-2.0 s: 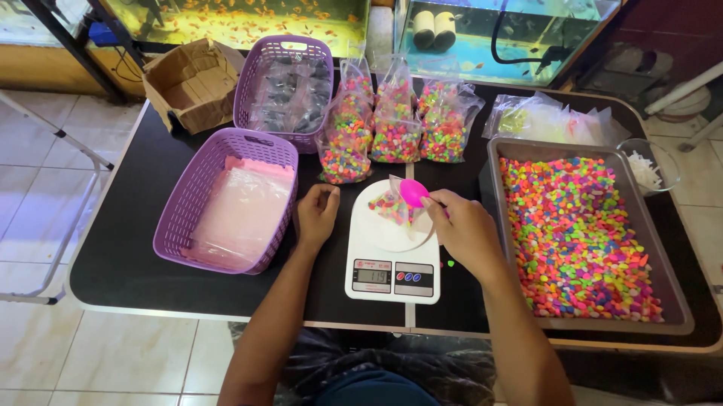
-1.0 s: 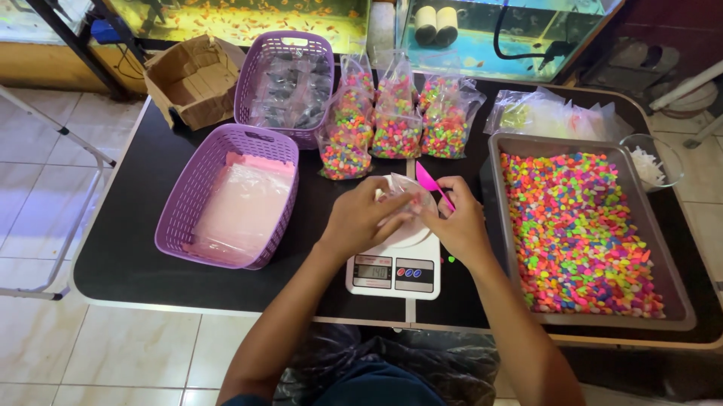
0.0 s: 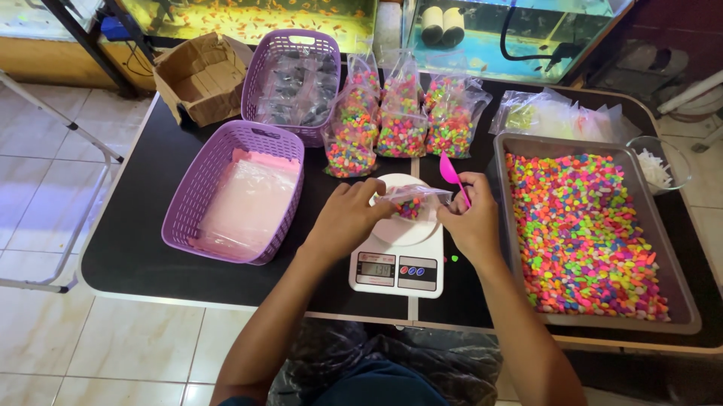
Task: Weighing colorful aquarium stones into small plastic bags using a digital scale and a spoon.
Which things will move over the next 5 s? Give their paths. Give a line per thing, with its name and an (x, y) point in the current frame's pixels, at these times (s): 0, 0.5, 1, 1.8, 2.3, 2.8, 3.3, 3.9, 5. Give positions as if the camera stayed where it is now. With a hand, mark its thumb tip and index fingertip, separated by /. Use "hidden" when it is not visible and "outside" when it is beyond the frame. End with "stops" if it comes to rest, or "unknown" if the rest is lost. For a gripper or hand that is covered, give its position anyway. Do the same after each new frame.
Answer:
pink plastic spoon: (454, 177) (457, 176) (450, 177) (552, 215) (553, 233) (546, 241) (535, 235) (555, 248) (546, 227)
left hand: (386, 209)/(389, 209) (398, 217)/(394, 206) (412, 207)/(410, 199) (347, 213)/(348, 211) (344, 213)/(345, 212) (346, 216)/(347, 216) (346, 214)/(346, 213) (344, 212)/(345, 213) (343, 222)/(342, 221)
right hand: (442, 208)/(455, 182) (441, 205)/(458, 181) (435, 206)/(451, 180) (553, 223)/(549, 203) (561, 238)/(550, 228) (547, 242)/(541, 237) (532, 237)/(528, 230) (549, 260)/(560, 233) (562, 243)/(564, 228)

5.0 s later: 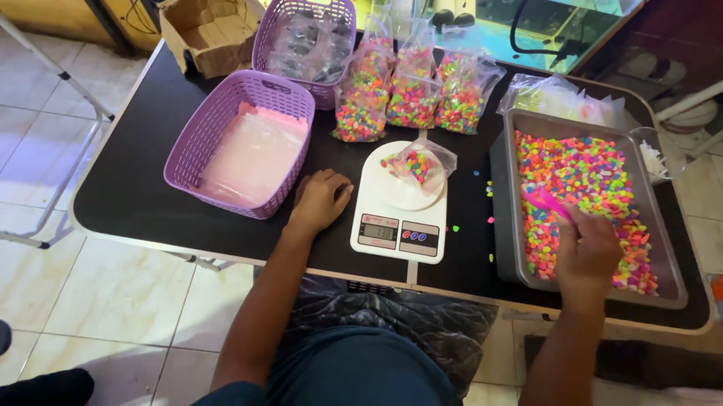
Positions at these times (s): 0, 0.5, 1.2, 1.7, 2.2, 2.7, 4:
pink plastic spoon: (551, 203) (456, 181) (445, 168) (579, 258) (555, 247) (553, 243) (561, 237)
right hand: (566, 219)/(569, 205) (467, 190)/(468, 180) (462, 169)/(459, 168) (582, 252)/(596, 259) (548, 245)/(558, 242) (548, 245)/(552, 244) (564, 239)/(566, 237)

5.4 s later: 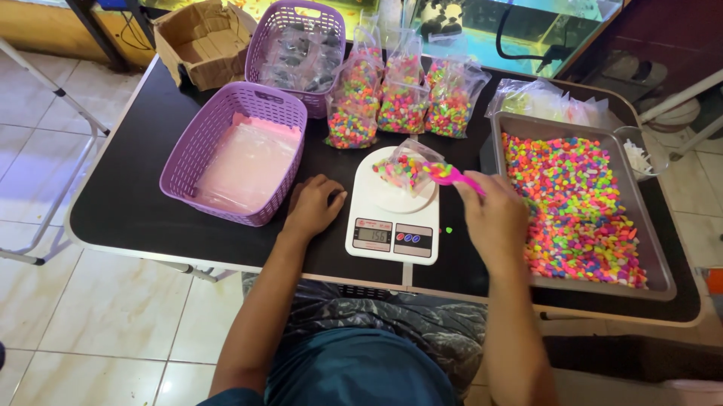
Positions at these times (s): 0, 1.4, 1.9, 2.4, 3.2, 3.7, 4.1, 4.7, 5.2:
pink plastic spoon: (454, 177) (560, 229) (559, 235) (546, 224) (542, 228) (542, 233) (546, 226) (544, 216) (454, 178)
right hand: (456, 183)/(465, 173) (566, 236)/(577, 228) (572, 240)/(565, 235) (556, 231)/(555, 225) (559, 234)/(553, 226) (536, 237)/(544, 229) (548, 232)/(548, 225) (546, 229)/(550, 212) (452, 190)/(458, 174)

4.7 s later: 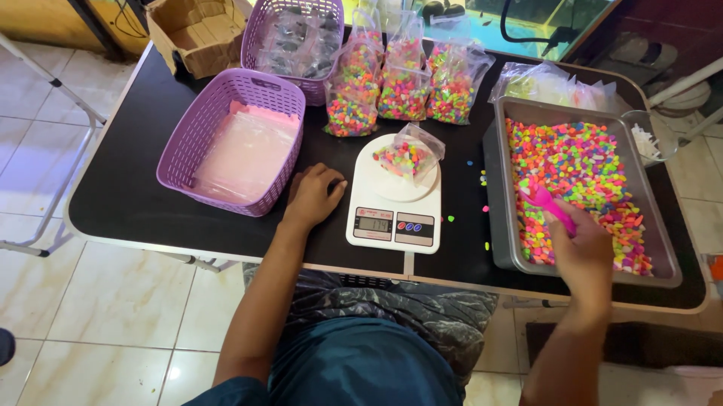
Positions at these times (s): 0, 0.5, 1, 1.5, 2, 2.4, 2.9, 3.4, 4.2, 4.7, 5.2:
pink plastic spoon: (549, 203) (456, 165) (418, 149) (554, 191) (575, 211) (538, 200) (535, 208) (532, 211) (532, 212) (532, 208) (542, 204)
right hand: (551, 217)/(555, 200) (455, 178)/(461, 161) (435, 168)/(426, 157) (566, 201)/(566, 187) (574, 218)/(585, 214) (550, 201)/(553, 238) (541, 213)/(543, 224) (535, 217)/(540, 230) (537, 217)/(540, 227) (539, 218)/(536, 233) (552, 211)/(547, 229)

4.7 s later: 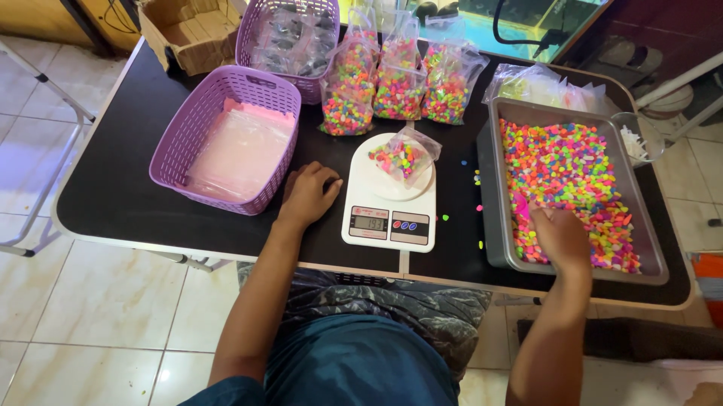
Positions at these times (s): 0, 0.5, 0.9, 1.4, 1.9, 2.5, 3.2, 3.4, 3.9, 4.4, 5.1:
pink plastic spoon: (524, 206) (534, 203) (538, 208) (547, 196) (457, 167) (426, 162) (416, 154) (462, 152) (542, 190) (527, 197) (537, 203)
right hand: (531, 217)/(528, 231) (543, 210)/(538, 227) (549, 204)/(542, 230) (559, 197)/(551, 184) (470, 182)/(464, 169) (425, 170)/(422, 148) (435, 179)/(422, 160) (472, 169)/(471, 157) (552, 191)/(548, 192) (541, 202)/(531, 197) (554, 208)/(544, 207)

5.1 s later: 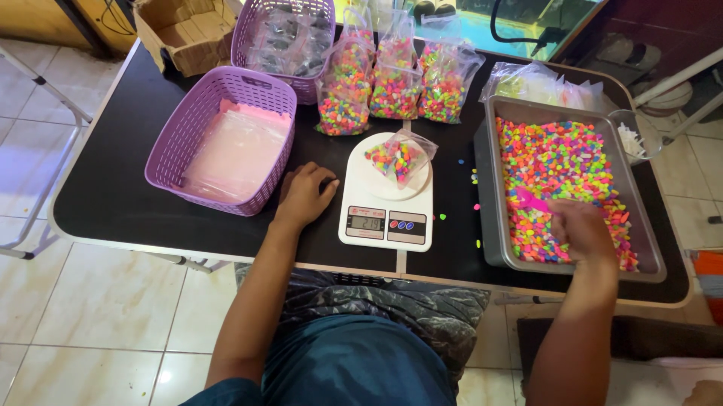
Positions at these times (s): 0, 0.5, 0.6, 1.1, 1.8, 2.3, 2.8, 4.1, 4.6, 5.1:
pink plastic spoon: (534, 202) (541, 198) (541, 198) (471, 176) (415, 152) (462, 142) (537, 208) (537, 215) stops
right hand: (551, 207)/(541, 206) (561, 203)/(571, 225) (559, 205)/(545, 208) (502, 186)/(492, 181) (426, 170)/(419, 148) (473, 170)/(468, 150) (552, 208)/(545, 213) unknown

